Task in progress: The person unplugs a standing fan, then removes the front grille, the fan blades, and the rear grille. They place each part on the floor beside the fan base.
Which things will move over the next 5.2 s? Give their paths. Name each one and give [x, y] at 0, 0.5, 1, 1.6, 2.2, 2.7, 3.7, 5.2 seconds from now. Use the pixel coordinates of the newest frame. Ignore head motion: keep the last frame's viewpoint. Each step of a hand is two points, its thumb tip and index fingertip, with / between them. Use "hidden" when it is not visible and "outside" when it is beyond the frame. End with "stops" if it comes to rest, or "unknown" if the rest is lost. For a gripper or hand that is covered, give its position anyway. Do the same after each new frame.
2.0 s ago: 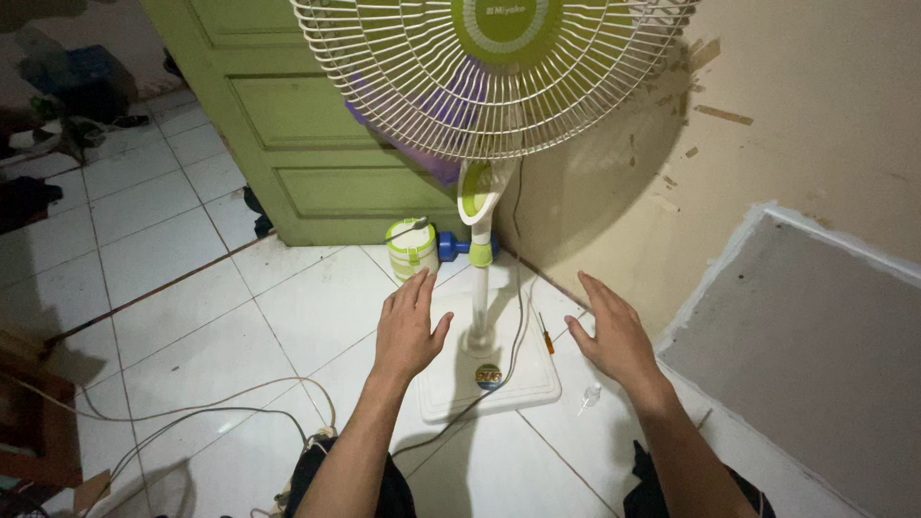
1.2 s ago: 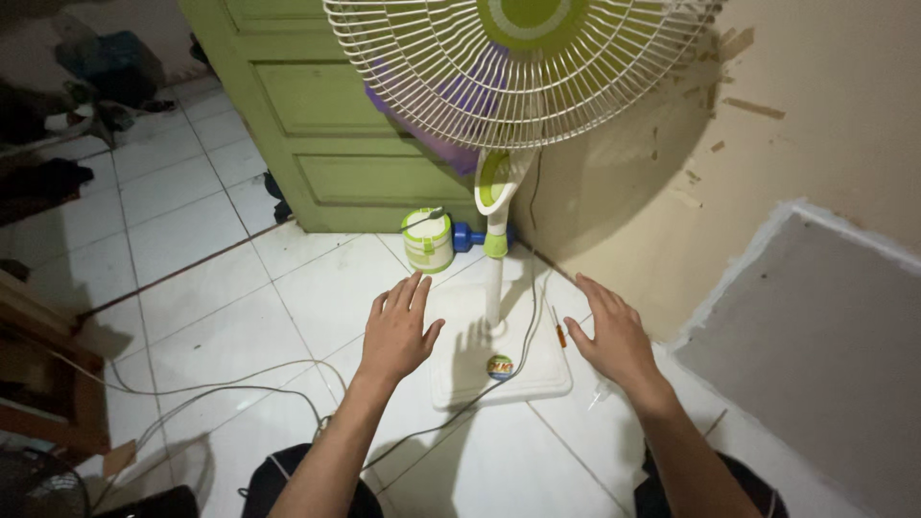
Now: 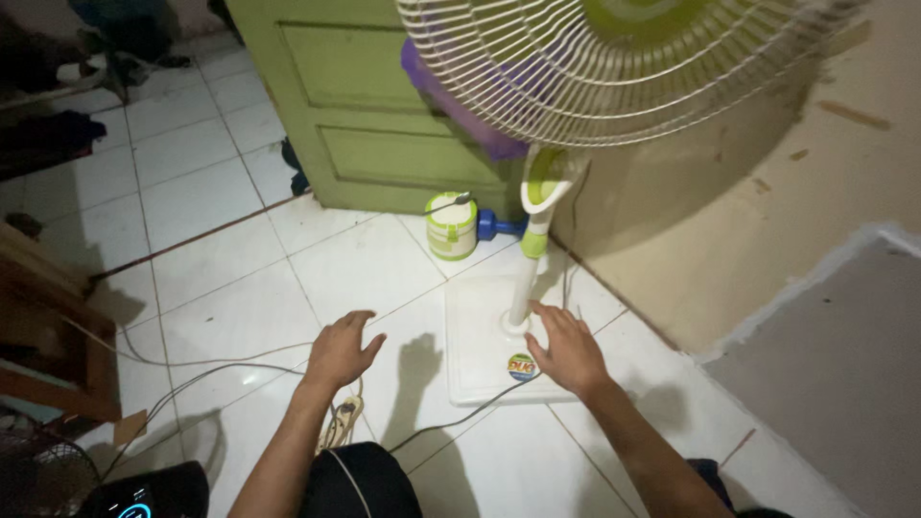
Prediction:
cream power strip: [343, 423] [343, 423] [339, 401] [342, 394] [329, 370] [333, 379] [357, 355] [373, 348]
grey fan plug with cord: [345, 409] [345, 409] [341, 404] [341, 394] [341, 355] [355, 353] [374, 322] [358, 307]
left hand: [382, 338]/[371, 315] [346, 448]/[328, 418] [338, 435]/[330, 437] [338, 426]/[328, 431] [350, 405]/[342, 398] [350, 391]/[344, 389] [383, 337]/[377, 322] [357, 327]/[356, 313]
right hand: [530, 339]/[535, 307] [479, 386]/[480, 361] [455, 388]/[457, 362] [454, 392]/[456, 366] [376, 371]/[392, 361] [366, 362]/[369, 360] [394, 338]/[388, 330] [406, 334]/[402, 327]

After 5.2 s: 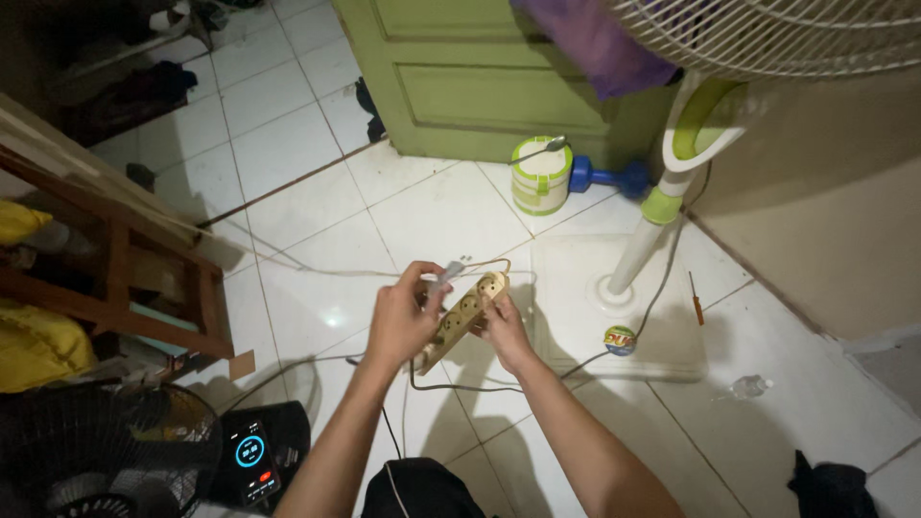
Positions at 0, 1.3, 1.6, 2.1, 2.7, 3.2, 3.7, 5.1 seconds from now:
cream power strip: [463, 317] [471, 341] [472, 343] [474, 358] stops
grey fan plug with cord: [450, 272] [385, 274] [380, 274] [399, 258] [514, 237] [606, 241] [672, 245] [760, 218]
left hand: [441, 291]/[440, 276] [383, 291]/[380, 278] [377, 290]/[377, 278] [396, 275]/[395, 259] [505, 256]/[512, 239] [585, 264]/[583, 247] [513, 270]/[507, 257] [406, 387]/[402, 371]
right hand: [485, 296]/[480, 288] [482, 336]/[492, 337] [479, 339]/[479, 346] [546, 286]/[551, 275] [646, 239]/[639, 217] [662, 237]/[648, 218] [700, 228]/[680, 227] [753, 241]/[753, 205]

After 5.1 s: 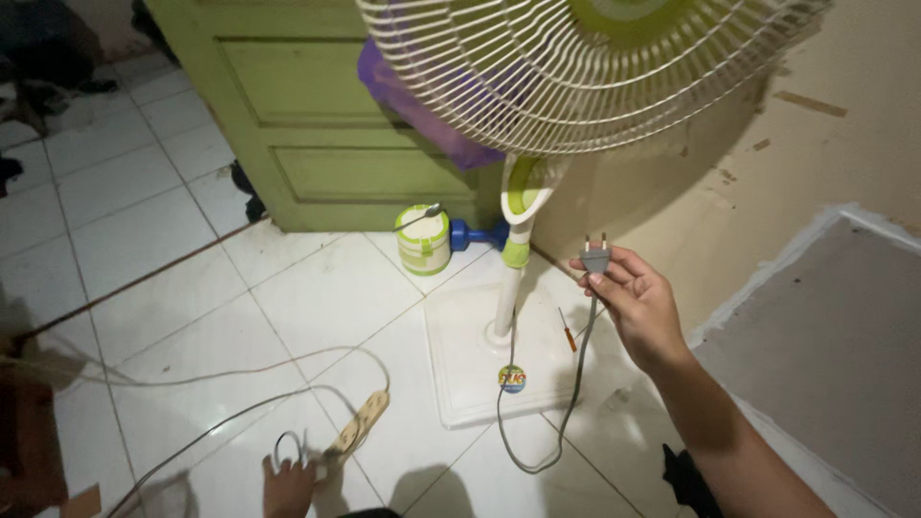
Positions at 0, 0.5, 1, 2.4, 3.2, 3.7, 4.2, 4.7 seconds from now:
grey fan plug with cord: [596, 259] [623, 262] [688, 260] [870, 235] outside [330, 28] [329, 95] [363, 173]
left hand: [318, 476]/[312, 459] [375, 372]/[365, 351] [518, 371]/[514, 380] [345, 245]/[361, 249] outside outside outside [331, 43]/[338, 35]
right hand: [595, 276]/[590, 249] [615, 282]/[613, 264] [662, 272]/[675, 253] [808, 235]/[831, 218] outside outside outside outside/[745, 2]

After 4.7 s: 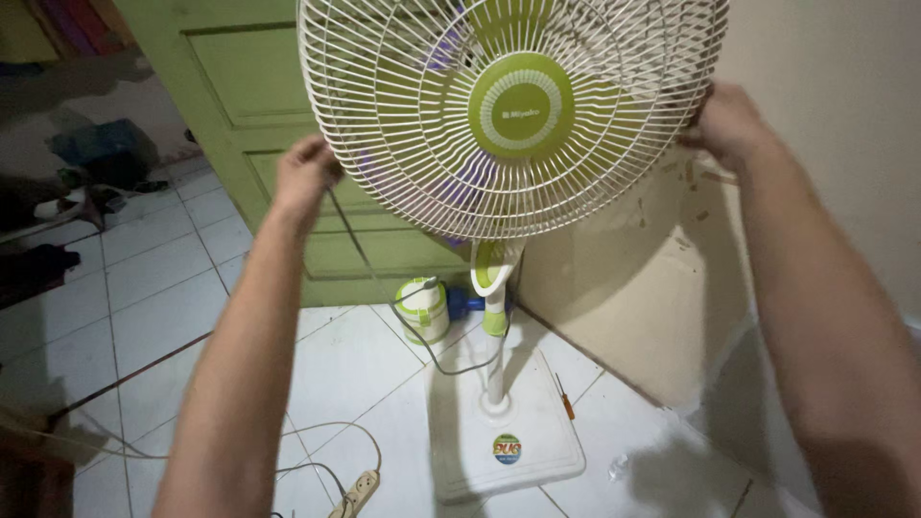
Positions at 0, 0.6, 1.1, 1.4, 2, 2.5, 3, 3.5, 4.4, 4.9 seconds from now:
grey fan plug with cord: [354, 242] [476, 301] [495, 300] [495, 304] [492, 305] [496, 311] [501, 316] stops
left hand: [337, 146]/[343, 139] [443, 241]/[446, 225] [487, 259]/[479, 240] [488, 265]/[480, 242] [488, 271]/[481, 248] [489, 271]/[480, 251] [488, 319]/[469, 299] [488, 502]/[475, 487] [542, 509]/[539, 513] [535, 408]/[529, 410]
right hand: [670, 93]/[656, 100] [596, 173]/[582, 174] [528, 241]/[528, 223] [526, 244]/[533, 227] [530, 247]/[529, 233] [526, 252]/[526, 241] [570, 313]/[571, 303] [710, 375]/[708, 383] [704, 490]/[712, 485] [663, 457]/[678, 439]

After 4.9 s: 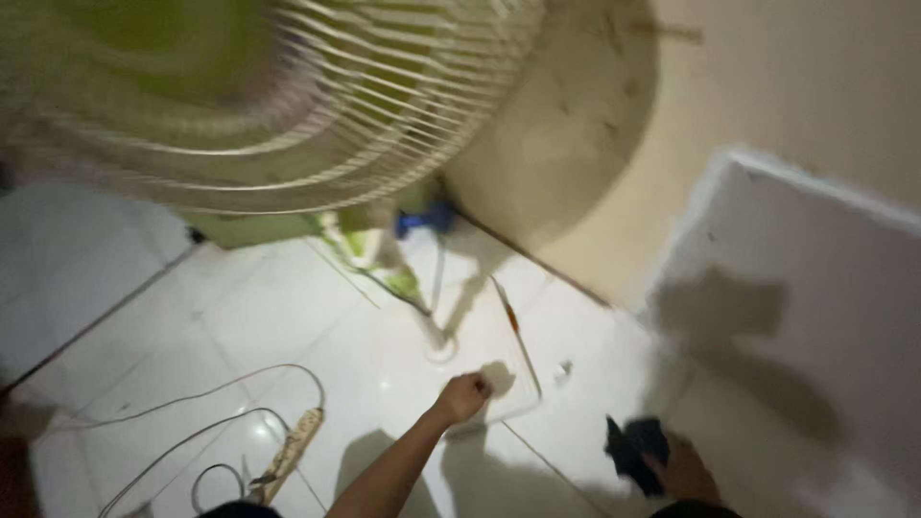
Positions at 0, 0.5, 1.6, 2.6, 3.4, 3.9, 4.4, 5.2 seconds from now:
small clear spray bottle: [563, 371] hidden [569, 394] [461, 392] [545, 418] [563, 422] [572, 420] [572, 420]
dark folded cloth: [646, 449] [646, 449] [642, 444] [573, 443] [607, 446] [612, 443] [613, 476] [613, 476]
left hand: [491, 386]/[487, 387] [581, 436]/[566, 390] [584, 402]/[573, 387] [464, 406]/[456, 389] [553, 423]/[550, 407] [570, 428]/[565, 411] [535, 393]/[533, 378] [146, 206]/[148, 202]
right hand: [631, 429]/[650, 405] [667, 453]/[671, 423] [637, 431]/[652, 429] [591, 443]/[582, 414] [620, 449]/[634, 435] [611, 431]/[628, 407] [608, 377]/[616, 368] [612, 115]/[629, 101]

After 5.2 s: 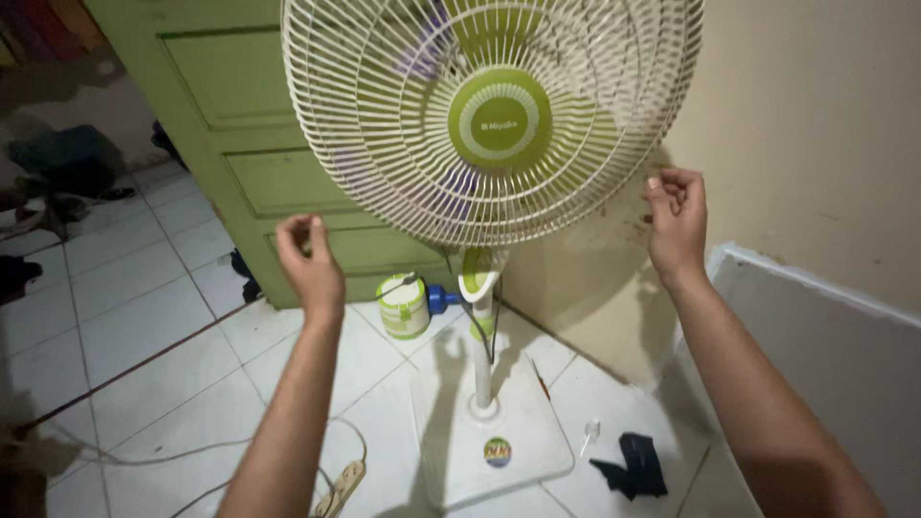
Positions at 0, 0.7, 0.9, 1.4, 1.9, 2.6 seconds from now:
left hand: [319, 221]/[313, 219] [330, 159]/[310, 155] [330, 160]/[319, 162] [331, 160]/[328, 166] [333, 165]/[329, 173] [365, 202]/[358, 198]
right hand: [655, 184]/[663, 177] [655, 146]/[641, 142] [643, 147]/[639, 145] [646, 145]/[641, 149] [621, 169]/[631, 156] [627, 186]/[634, 169]

